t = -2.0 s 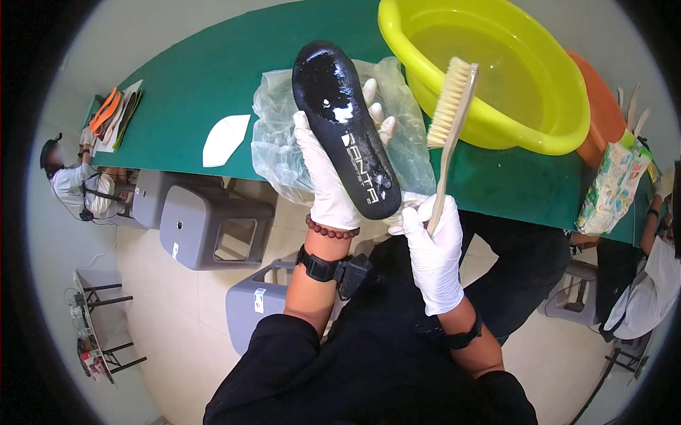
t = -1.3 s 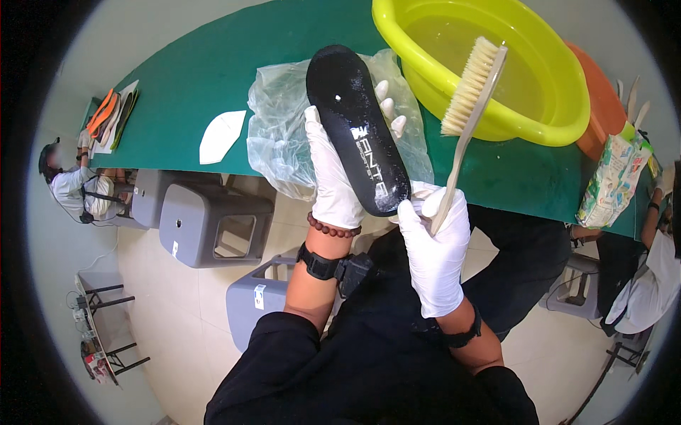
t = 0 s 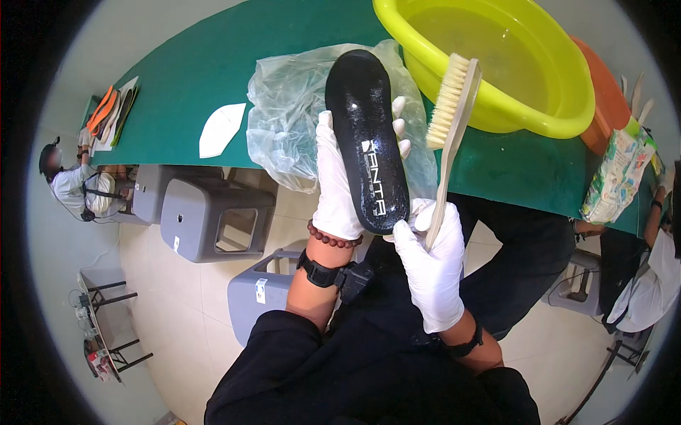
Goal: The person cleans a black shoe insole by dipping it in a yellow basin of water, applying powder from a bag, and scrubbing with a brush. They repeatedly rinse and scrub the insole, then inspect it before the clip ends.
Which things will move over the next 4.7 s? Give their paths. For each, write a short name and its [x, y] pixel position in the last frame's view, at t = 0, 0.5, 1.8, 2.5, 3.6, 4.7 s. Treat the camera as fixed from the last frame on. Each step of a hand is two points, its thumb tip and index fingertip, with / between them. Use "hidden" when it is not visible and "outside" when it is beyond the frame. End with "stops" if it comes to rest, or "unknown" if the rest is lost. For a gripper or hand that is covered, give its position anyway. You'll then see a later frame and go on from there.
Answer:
beige scrub brush: [451, 138] [446, 147] [445, 152] [435, 151] [438, 150] [431, 152]
left hand: [328, 112]/[378, 94] [310, 114]/[363, 92] [337, 116]/[390, 101] [315, 107]/[379, 85] [325, 119]/[377, 105] [328, 109]/[386, 89]
right hand: [397, 226]/[412, 208] [403, 224]/[414, 210] [400, 235]/[414, 223] [404, 221]/[415, 216] [404, 231]/[414, 222] [394, 228]/[409, 227]

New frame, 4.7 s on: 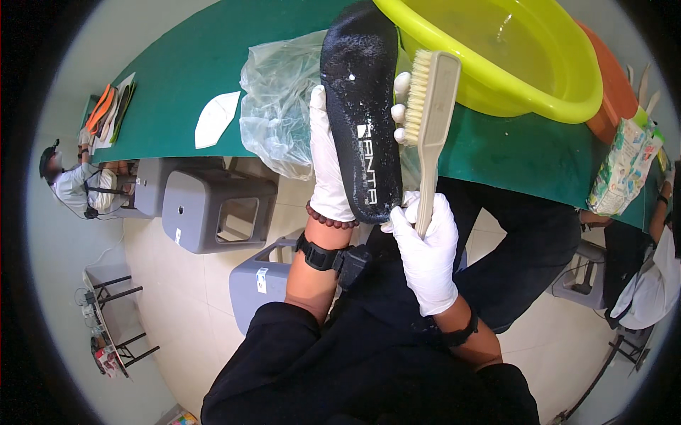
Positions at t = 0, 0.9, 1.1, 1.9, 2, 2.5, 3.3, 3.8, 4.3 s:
black shoe insole: [362, 112] [351, 105] [356, 106] [366, 114] [366, 114] [372, 119] [376, 153] [375, 149] [348, 110]
beige scrub brush: [431, 136] [430, 132] [432, 133] [430, 133] [430, 133] [430, 132] [437, 134] [441, 146] [423, 151]
left hand: [322, 93]/[381, 71] [300, 90]/[364, 60] [308, 87]/[368, 59] [333, 96]/[370, 73] [334, 96]/[371, 74] [337, 103]/[374, 87] [353, 128]/[389, 113] [337, 120]/[387, 106] [312, 83]/[350, 65]
right hand: [393, 215]/[408, 214] [393, 209]/[409, 210] [394, 213]/[409, 212] [383, 227]/[402, 217] [382, 227]/[402, 219] [380, 231]/[402, 224] [382, 243]/[403, 229] [401, 239]/[416, 236] [422, 222]/[423, 209]

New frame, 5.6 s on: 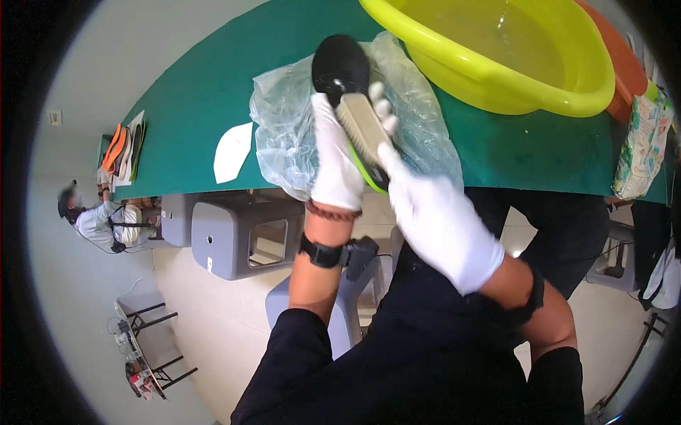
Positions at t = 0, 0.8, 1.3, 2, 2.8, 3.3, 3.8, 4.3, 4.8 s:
black shoe insole: [351, 108] [350, 121] [352, 122] [300, 106] [332, 113] [353, 108] [341, 111] [345, 125] [355, 123]
beige scrub brush: [372, 143] [354, 112] [363, 107] [363, 170] [361, 162] [363, 146] [360, 151] [368, 152] [374, 133]
left hand: [320, 92]/[366, 82] [312, 103]/[356, 89] [312, 99]/[354, 86] [267, 101]/[296, 68] [300, 121]/[339, 100] [317, 120]/[347, 114] [324, 112]/[351, 109] [339, 123]/[364, 123] [328, 122]/[359, 116]
right hand: [399, 166]/[389, 137] [378, 143]/[370, 135] [386, 151]/[375, 118] [398, 219]/[383, 184] [383, 222]/[374, 179] [380, 198]/[370, 161] [379, 183]/[367, 159] [389, 186]/[375, 166] [389, 191]/[377, 170]

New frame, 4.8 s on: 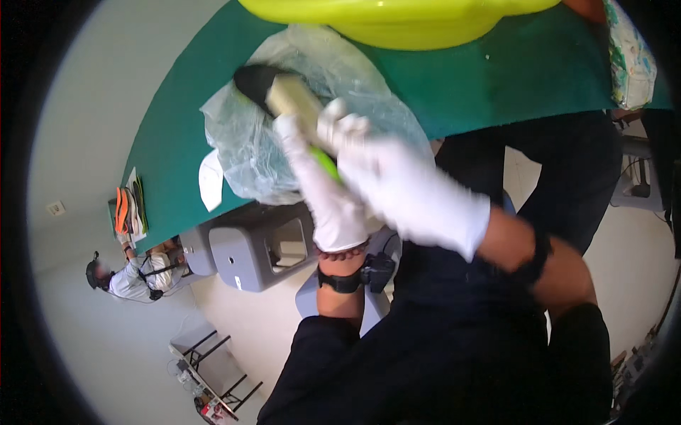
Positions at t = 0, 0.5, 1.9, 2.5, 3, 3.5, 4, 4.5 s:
black shoe insole: [295, 115] [306, 93] [293, 116] [282, 130] [280, 126] [285, 122] [265, 141] [329, 131]
beige scrub brush: [309, 119] [322, 105] [318, 147] [310, 162] [313, 165] [328, 141] [334, 186] [315, 104]
left hand: [266, 126]/[299, 106] [274, 112]/[308, 89] [251, 148]/[296, 104] [249, 139]/[295, 112] [266, 131]/[303, 114] [259, 143]/[295, 98] [210, 160]/[243, 104] [267, 138]/[310, 100]
right hand: [341, 172]/[328, 154] [346, 169]/[330, 145] [364, 197]/[341, 160] [348, 200]/[330, 173] [349, 189]/[334, 168] [367, 190]/[351, 145] [390, 221]/[365, 181] [345, 147]/[324, 118]

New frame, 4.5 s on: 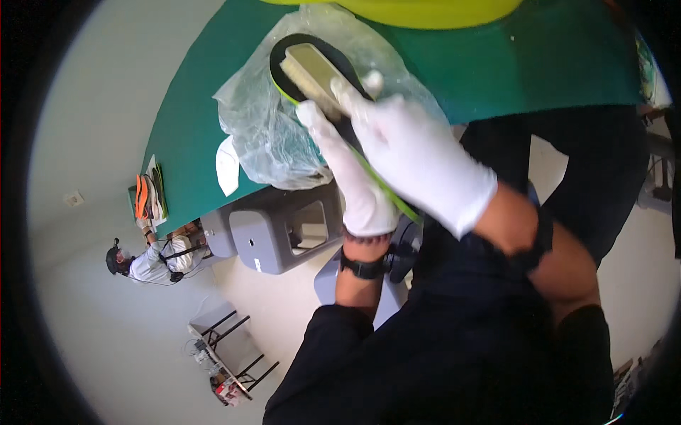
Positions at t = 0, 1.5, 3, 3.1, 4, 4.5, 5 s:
black shoe insole: [340, 117] [296, 144] [310, 130] [302, 121] [313, 139] [274, 118] [285, 112]
beige scrub brush: [325, 89] [373, 167] [324, 95] [341, 152] [316, 100] [309, 143] [341, 168]
left hand: [275, 127]/[321, 85] [229, 143]/[271, 88] [254, 133]/[293, 89] [257, 130]/[300, 80] [252, 133]/[299, 80] [215, 132]/[259, 80] [229, 113]/[279, 65]
right hand: [357, 134]/[335, 104] [419, 214]/[394, 171] [358, 160]/[340, 110] [365, 182]/[344, 137] [365, 164]/[338, 118] [342, 173]/[325, 152] [364, 189]/[336, 159]

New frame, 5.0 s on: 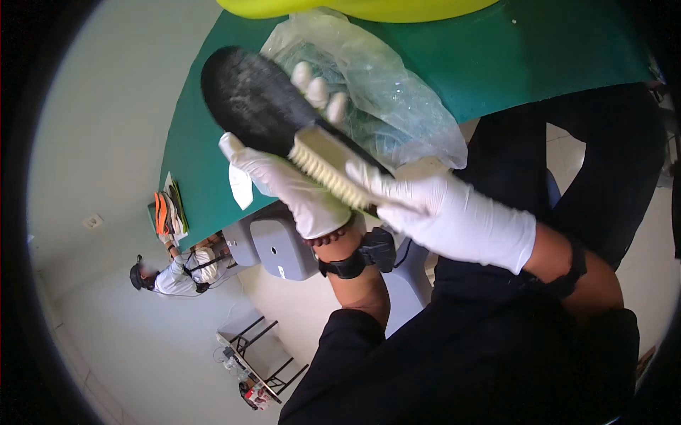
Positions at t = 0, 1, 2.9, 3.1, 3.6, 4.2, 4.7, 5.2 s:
black shoe insole: [287, 124] [302, 121] [315, 170] [294, 166] [292, 155] [299, 156] [299, 155] [316, 140]
beige scrub brush: [349, 178] [276, 145] [388, 148] [380, 136] [297, 177] [277, 163] [266, 132] [298, 155]
left hand: [230, 134]/[275, 77] [226, 152]/[268, 97] [212, 170]/[236, 107] [201, 173]/[210, 116] [216, 158]/[227, 108] [212, 162]/[229, 116] [221, 144]/[247, 101] [227, 127]/[241, 92]
right hand: [374, 198]/[343, 169] [320, 177]/[295, 152] [418, 189]/[398, 133] [421, 188]/[390, 150] [332, 208]/[303, 158] [307, 189]/[268, 141] [305, 185]/[262, 133] [323, 177]/[301, 152]

